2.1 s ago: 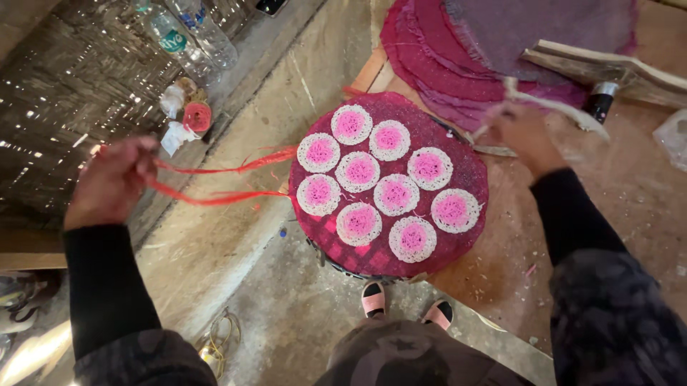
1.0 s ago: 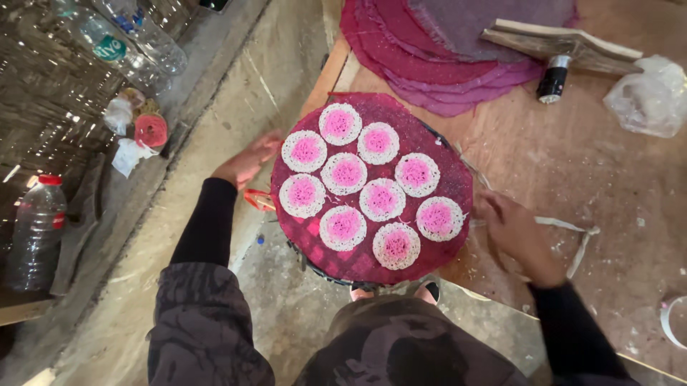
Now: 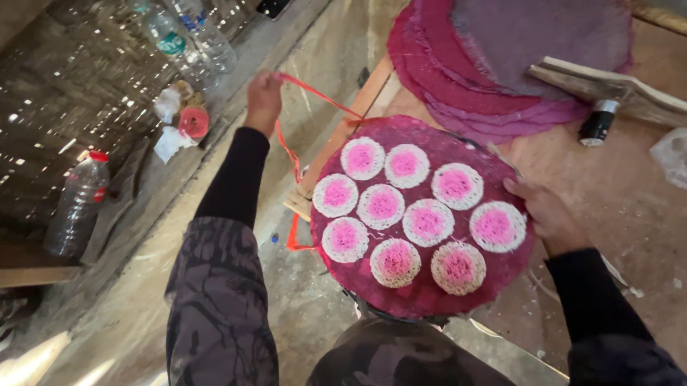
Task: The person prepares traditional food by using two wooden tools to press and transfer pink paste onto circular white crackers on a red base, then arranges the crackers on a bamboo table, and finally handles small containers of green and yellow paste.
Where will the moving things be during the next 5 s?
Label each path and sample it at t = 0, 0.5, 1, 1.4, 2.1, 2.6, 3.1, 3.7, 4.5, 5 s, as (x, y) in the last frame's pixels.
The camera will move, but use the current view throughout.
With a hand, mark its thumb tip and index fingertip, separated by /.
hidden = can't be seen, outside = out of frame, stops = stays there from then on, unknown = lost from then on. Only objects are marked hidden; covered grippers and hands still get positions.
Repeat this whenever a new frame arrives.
round tray with red mesh and pink-white crackers: (421, 217) (406, 198) stops
red plastic string loop: (292, 96) (274, 116) (387, 128) stops
white cloth strap loop: (614, 273) (599, 219) (548, 259) stops
left hand: (278, 77)/(283, 80) (260, 92)/(233, 70) (452, 285)/(454, 271) (467, 336)/(493, 301) outside outside outside unknown
right hand: (505, 179)/(491, 177) (490, 137)/(488, 132) (513, 274)/(517, 255) (505, 368)/(519, 354) outside outside unknown

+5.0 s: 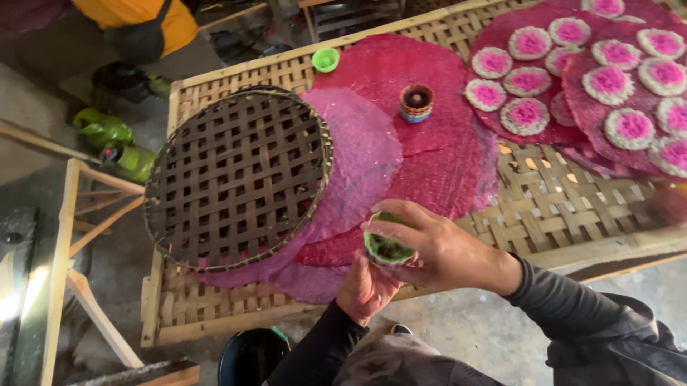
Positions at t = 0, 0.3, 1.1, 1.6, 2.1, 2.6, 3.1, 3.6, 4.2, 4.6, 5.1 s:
yellow plastic mold: (388, 238) (354, 242) (352, 224) (278, 321) outside outside outside hidden hidden outside outside
green-topped stack of molds: (389, 241) (400, 196) (369, 268) (317, 366) outside outside outside outside outside outside outside
brown-topped stack of molds: (416, 103) (416, 103) (416, 103) (276, 278) outside outside outside outside stops
left hand: (358, 250)/(391, 222) (331, 242)/(367, 215) (326, 231)/(376, 218) (254, 335)/(289, 305) outside outside outside unknown
right hand: (392, 272)/(370, 224) (393, 231)/(387, 175) (409, 128)/(425, 81) unknown

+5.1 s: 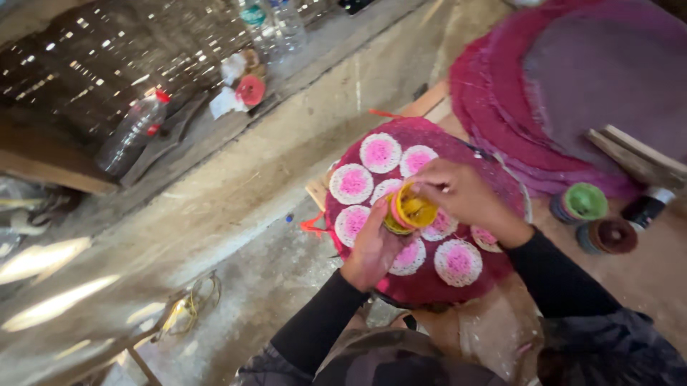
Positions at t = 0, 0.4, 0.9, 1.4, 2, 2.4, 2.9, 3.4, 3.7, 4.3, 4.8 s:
yellow plastic mold: (414, 205) (414, 128) (504, 182) (508, 190) (508, 190) (508, 190) (508, 190) (508, 190) (508, 190) hidden hidden
yellow plastic mold: (395, 218) (369, 211) (384, 222) (448, 279) (434, 292) (423, 279) (362, 260) (364, 263) (364, 263) hidden hidden
left hand: (381, 201)/(406, 194) (351, 205)/(373, 202) (358, 212)/(389, 213) (426, 252)/(441, 244) (380, 288)/(371, 272) (355, 288)/(346, 272) (348, 276)/(343, 264) (351, 271)/(352, 279) (320, 296)/(303, 283) outside (6, 268)/outside
right hand: (420, 187)/(413, 181) (421, 118)/(425, 112) (518, 168)/(516, 162) (447, 266)/(439, 251) (437, 276)/(429, 269) (425, 262)/(417, 252) (371, 243)/(360, 234) (445, 257)/(441, 243) (430, 247)/(424, 234) (228, 281)/(229, 273) (86, 210)/(84, 191)

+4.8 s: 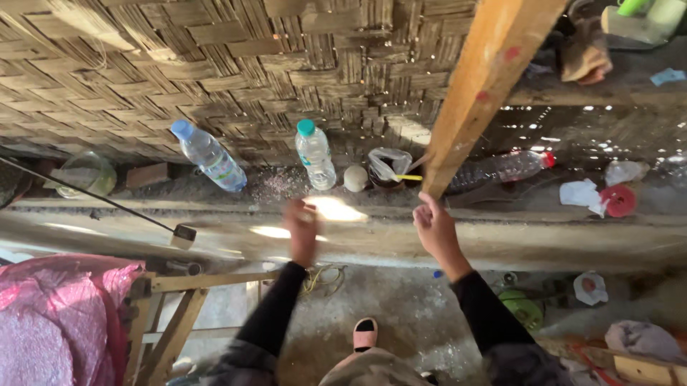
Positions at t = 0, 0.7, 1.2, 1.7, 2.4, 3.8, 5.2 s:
plastic bag of orange drink with yellow straw: (390, 165) (396, 151) (390, 136) (389, 124) (349, 171) (318, 245) (350, 186)
pale pink drinking straw: hidden (415, 171) (415, 169) hidden hidden hidden (446, 203)
left hand: (316, 208)/(305, 195) (388, 164)/(385, 155) (384, 132)/(385, 127) (376, 117)/(376, 109) (333, 167)/(329, 155) (306, 255)/(298, 238) (339, 187)/(340, 173)
right hand: (415, 213)/(422, 195) (401, 180)/(406, 170) (399, 170)/(399, 166) (384, 176)/(388, 175) (396, 176)/(401, 175) (392, 204)/(391, 198) (434, 209)/(431, 206)

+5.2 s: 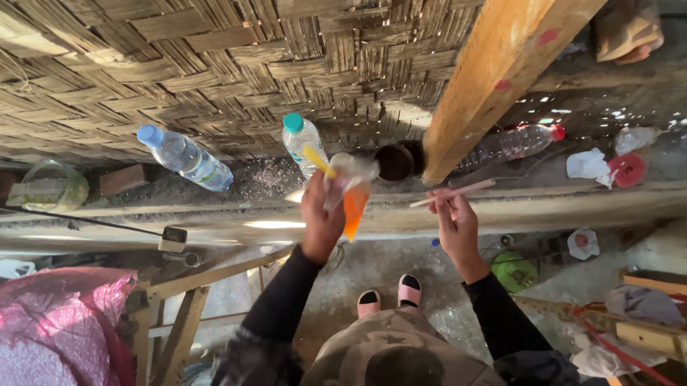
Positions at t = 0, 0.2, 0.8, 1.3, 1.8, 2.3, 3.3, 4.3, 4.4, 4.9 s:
plastic bag of orange drink with yellow straw: (351, 191) (388, 143) (403, 135) (405, 144) (405, 144) (405, 144) hidden hidden hidden hidden
pale pink drinking straw: (453, 193) (463, 197) (446, 184) (439, 175) (390, 215) (350, 259) outside outside outside outside
clear water bottle with light blue neck: (188, 160) (188, 160) (188, 160) (188, 160) (186, 158) (252, 236) outside outside outside outside
light blue bottle cap: (148, 135) (148, 135) (148, 135) (148, 135) (158, 137) (250, 234) hidden outside outside outside
left hand: (338, 189)/(339, 175) (370, 138)/(371, 132) (393, 154)/(390, 146) (330, 181)/(298, 165) (210, 150)/(161, 153) (279, 241)/(242, 218) outside outside outside outside
right hand: (440, 200)/(437, 196) (449, 203)/(445, 197) (438, 193)/(434, 188) (428, 187)/(427, 178) (384, 227)/(380, 223) (332, 263)/(336, 237) outside outside outside outside

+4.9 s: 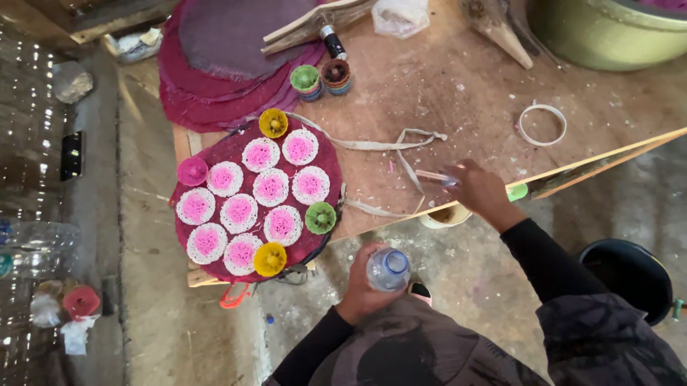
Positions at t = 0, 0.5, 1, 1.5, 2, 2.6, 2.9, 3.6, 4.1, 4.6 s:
pale pink drinking straw: (435, 177) (484, 244) (431, 351) (415, 361) (421, 369) (441, 359) (444, 351) (457, 330) (467, 270) (433, 174)
clear water bottle with light blue neck: (388, 269) (390, 269) (391, 292) (393, 335) (377, 343) (397, 335) (405, 323) (421, 304) (420, 271) (427, 272)
left hand: (405, 289)/(383, 248) (406, 288)/(382, 247) (407, 314)/(389, 265) (408, 353)/(398, 297) (401, 355)/(382, 303) (413, 358)/(403, 299) (419, 348)/(410, 290) (428, 331)/(422, 273) (432, 295)/(413, 244) (437, 295)/(412, 252)
right hand: (448, 189)/(443, 167) (480, 250)/(468, 251) (417, 343)/(412, 332) (441, 385)/(433, 380) (436, 377)/(437, 379) (449, 361)/(460, 367) (450, 357)/(462, 363) (456, 337)/(463, 343) (527, 283)/(510, 272) (444, 189)/(443, 168)

